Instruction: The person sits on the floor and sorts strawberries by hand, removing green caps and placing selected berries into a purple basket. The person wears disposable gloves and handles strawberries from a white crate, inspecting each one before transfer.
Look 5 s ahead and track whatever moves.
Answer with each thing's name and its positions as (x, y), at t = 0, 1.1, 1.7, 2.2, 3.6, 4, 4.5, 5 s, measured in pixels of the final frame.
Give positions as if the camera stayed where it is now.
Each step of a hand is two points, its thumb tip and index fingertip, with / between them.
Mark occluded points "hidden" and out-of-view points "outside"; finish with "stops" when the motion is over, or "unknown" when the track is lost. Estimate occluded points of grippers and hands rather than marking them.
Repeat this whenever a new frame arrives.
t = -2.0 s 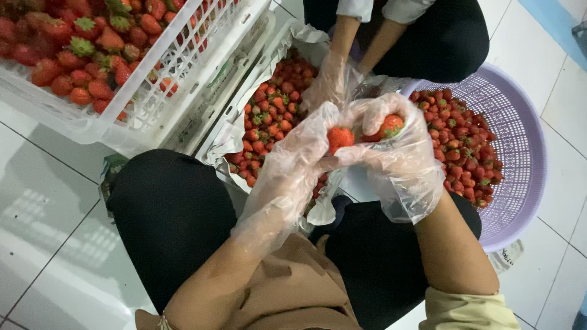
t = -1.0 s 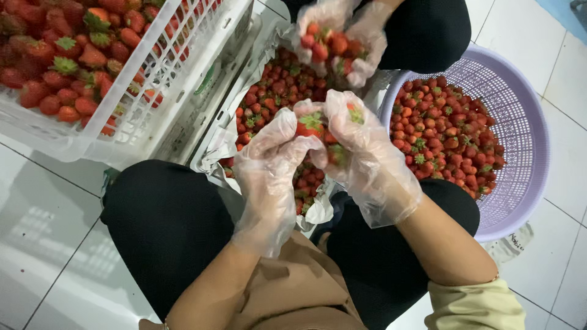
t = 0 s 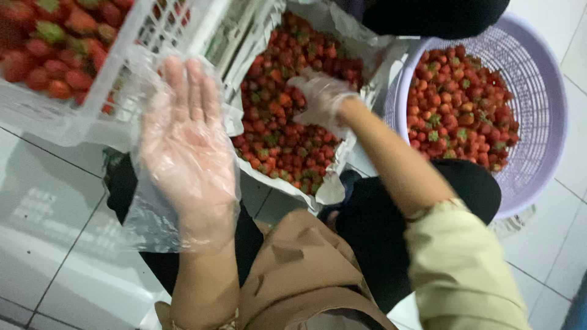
small orange-red strawberry: hidden hidden hidden hidden (275, 126) (274, 138) (283, 147) (278, 151)
large red strawberry: hidden hidden hidden hidden (269, 88) (274, 101) (291, 108) (284, 110)
small red strawberry: hidden hidden hidden hidden hidden (293, 127) (306, 135) (300, 138)
orange strawberry with green cap: hidden hidden hidden hidden hidden (304, 110) (334, 118) (370, 103)
left hand: (156, 101)/(156, 64) (186, 94)/(183, 70) (184, 93)/(181, 73) (187, 91)/(185, 69) (254, 97)/(274, 79) (252, 98)/(273, 76) (263, 95)/(289, 76) (264, 101)/(286, 86)
right hand: (294, 122)/(288, 79) (271, 114)/(278, 78) (277, 111)/(280, 86) (286, 123)/(274, 106) (298, 119)/(273, 103) (386, 73)/(325, 53) (327, 132)/(340, 100) (388, 102)/(372, 69)

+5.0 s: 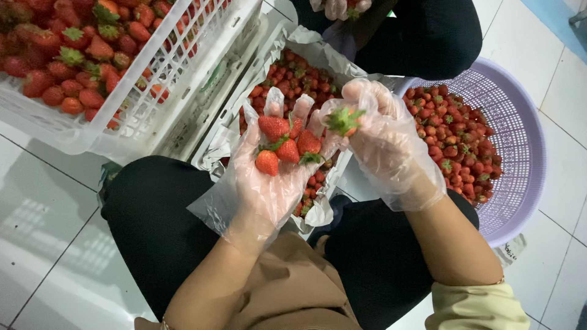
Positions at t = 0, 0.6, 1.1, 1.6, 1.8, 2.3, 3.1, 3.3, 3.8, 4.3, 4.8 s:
small orange-red strawberry: (267, 162) (269, 161) (270, 162) (275, 164) (277, 163) (282, 164) (295, 173) (292, 172) (292, 171) (287, 171) (271, 166)
large red strawberry: (273, 127) (276, 127) (278, 128) (282, 128) (284, 128) (292, 130) (341, 111) (352, 101) (346, 106) (348, 125) (309, 63)
small red strawberry: (287, 151) (289, 149) (290, 152) (296, 152) (298, 152) (303, 155) (314, 165) (311, 165) (311, 163) (306, 162) (286, 159)
orange strawberry with green cap: (344, 121) (355, 109) (360, 124) hidden hidden hidden (362, 135) (370, 131) (372, 132) (373, 132) hidden
red strawberry with green cap: (309, 145) (310, 143) (311, 144) (315, 132) (327, 130) (321, 140) (331, 148) (328, 147) (324, 145) (317, 146) (291, 139)
small dark red strawberry: (295, 127) (297, 127) (298, 128) (301, 130) (302, 131) (307, 136) (313, 144) (310, 143) (310, 144) (305, 144) (296, 141)
left hand: (257, 119)/(275, 107) (258, 119)/(279, 106) (259, 120)/(281, 108) (262, 119)/(284, 104) (268, 119)/(289, 104) (271, 120)/(294, 111) (296, 129)/(317, 117) (295, 129)/(315, 112) (300, 133)/(317, 111) (295, 137)/(311, 114) (270, 133)/(275, 112)
right hand: (357, 119)/(345, 94) (378, 83)/(342, 93) (377, 99)/(365, 109) (322, 131)/(320, 121) (332, 113)/(318, 112) (318, 109)/(321, 124) (355, 93)/(331, 98) (368, 84)/(341, 95) (337, 91)/(334, 95) (336, 131)/(350, 113) (311, 85)/(317, 64)

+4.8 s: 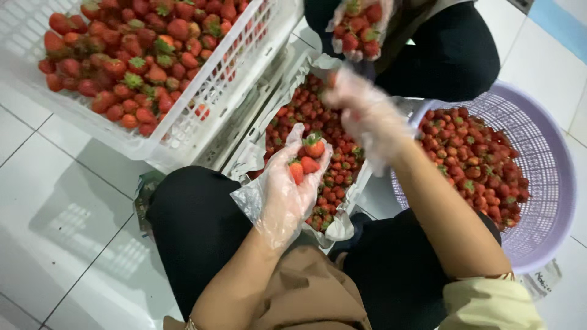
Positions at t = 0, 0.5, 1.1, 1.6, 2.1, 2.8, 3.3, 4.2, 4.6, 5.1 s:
small orange-red strawberry: (295, 171) (298, 170) (306, 169) (307, 173) (305, 170) (302, 169) (300, 172) (313, 160) (302, 169) (301, 166)
small red strawberry: (309, 165) (315, 162) (326, 162) (325, 167) (322, 165) (321, 163) (313, 167) (329, 152) (348, 142) (374, 133)
red strawberry with green cap: (314, 147) (324, 142) (364, 118) (408, 117) (430, 84) (398, 87) (346, 128) hidden hidden hidden
small dark red strawberry: (319, 147) (310, 145) (331, 146) (332, 149) (327, 149) (322, 148) (307, 155) hidden hidden (310, 134)
left hand: (296, 140)/(300, 123) (299, 142)/(307, 124) (313, 135)/(330, 122) (313, 138)/(332, 123) (312, 139)/(326, 126) (305, 139)/(319, 127) (295, 143)/(301, 133) (311, 134)/(321, 107) (300, 141)/(306, 117) (296, 137)/(307, 120)
right hand: (334, 98)/(339, 81) (340, 137)/(340, 127) (365, 99)/(350, 102) (414, 73)/(383, 108) (456, 63)/(422, 76) (408, 71)/(370, 86) (350, 113)/(345, 120) (323, 172)/(322, 149) (323, 159)/(315, 149) (394, 94)/(359, 117)

